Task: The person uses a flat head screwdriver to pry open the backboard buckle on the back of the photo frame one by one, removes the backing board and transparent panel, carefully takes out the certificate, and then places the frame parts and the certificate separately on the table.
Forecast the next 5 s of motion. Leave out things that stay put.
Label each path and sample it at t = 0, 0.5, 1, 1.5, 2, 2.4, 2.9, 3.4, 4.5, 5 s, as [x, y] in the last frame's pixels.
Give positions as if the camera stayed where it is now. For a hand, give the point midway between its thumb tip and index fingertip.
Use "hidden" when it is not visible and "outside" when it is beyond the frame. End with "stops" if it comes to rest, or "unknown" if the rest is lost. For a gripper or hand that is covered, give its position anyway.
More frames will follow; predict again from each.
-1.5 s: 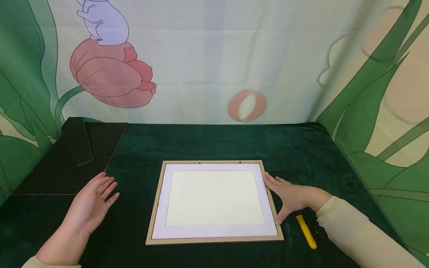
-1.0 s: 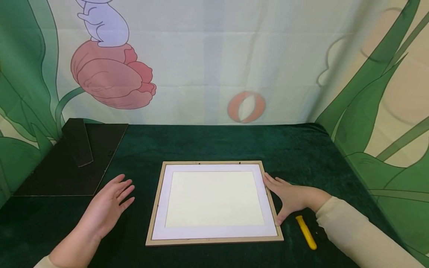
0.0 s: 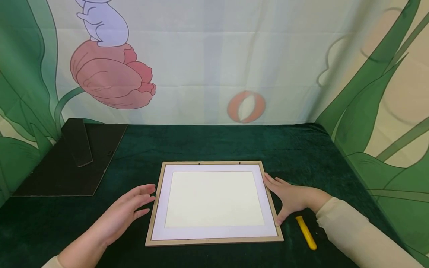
white rectangular mat border: [214, 202] [214, 202] [214, 202] [214, 202] [215, 201] [214, 198] [215, 189] [216, 170] [134, 151] [120, 156]
left hand: [159, 185] [168, 192] [183, 205] [192, 225] [195, 227] [194, 226] [189, 208] [162, 180] [95, 163] [87, 167]

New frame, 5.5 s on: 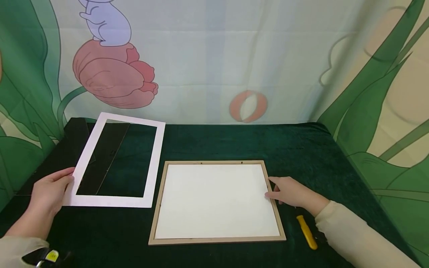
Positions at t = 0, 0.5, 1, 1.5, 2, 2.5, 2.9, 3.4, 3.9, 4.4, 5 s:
white rectangular mat border: [119, 159] [122, 162] [125, 162] [127, 163] [130, 163] [136, 161] [143, 160] stops
wooden photo frame: [217, 201] [216, 201] [219, 195] [221, 188] [223, 192] [226, 186] [229, 189] [216, 194] [212, 197] stops
red-bordered certificate with white back: [217, 201] [217, 201] [219, 195] [221, 188] [223, 192] [226, 186] [229, 188] [216, 194] [212, 196] stops
left hand: [86, 167] [88, 167] [93, 169] [95, 169] [101, 170] [112, 168] [123, 168] [134, 174] [141, 181] [160, 203] [163, 206]
right hand: [263, 183] [265, 184] [264, 174] [266, 164] [266, 171] [269, 164] [271, 167] [262, 178] [259, 183] [254, 205] [252, 206]

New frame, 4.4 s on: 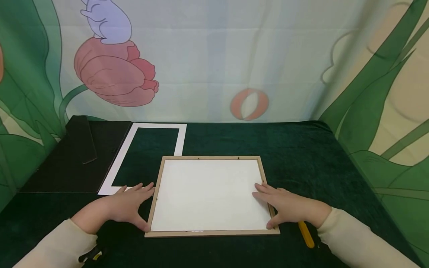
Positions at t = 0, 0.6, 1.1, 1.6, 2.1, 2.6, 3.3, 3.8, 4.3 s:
red-bordered certificate with white back: [212, 195] [212, 195] [211, 194] [211, 191] [211, 186] [211, 181] [212, 150] [250, 141] [254, 128]
right hand: [255, 203] [252, 204] [252, 204] [240, 199] [229, 197] [245, 189] [256, 162] [277, 147] [289, 143]

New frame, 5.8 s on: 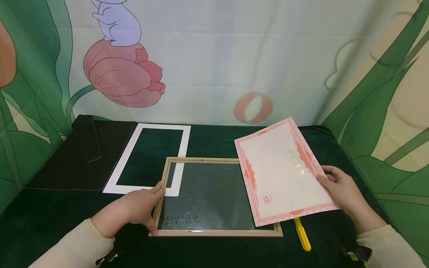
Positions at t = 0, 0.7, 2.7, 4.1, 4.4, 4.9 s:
red-bordered certificate with white back: [283, 172] [288, 171] [320, 164] [315, 164] stops
right hand: [309, 168] [315, 174] [343, 167] [325, 172] [310, 172] [274, 185]

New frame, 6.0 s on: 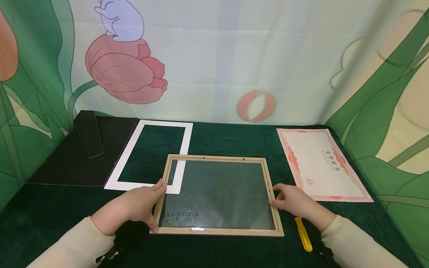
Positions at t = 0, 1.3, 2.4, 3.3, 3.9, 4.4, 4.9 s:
right hand: [266, 192] [267, 175] [266, 175] [265, 178] [262, 181] [234, 209] [232, 215]

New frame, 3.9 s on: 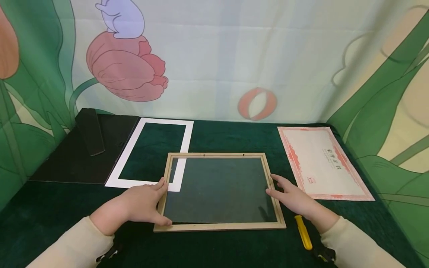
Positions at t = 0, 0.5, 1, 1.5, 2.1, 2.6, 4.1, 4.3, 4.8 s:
transparent panel: [218, 189] [217, 189] [217, 189] [218, 188] [219, 186] [219, 180] hidden [240, 132] [249, 138]
right hand: [263, 179] [234, 207] [233, 213] [235, 212] [234, 209] [235, 200] unknown

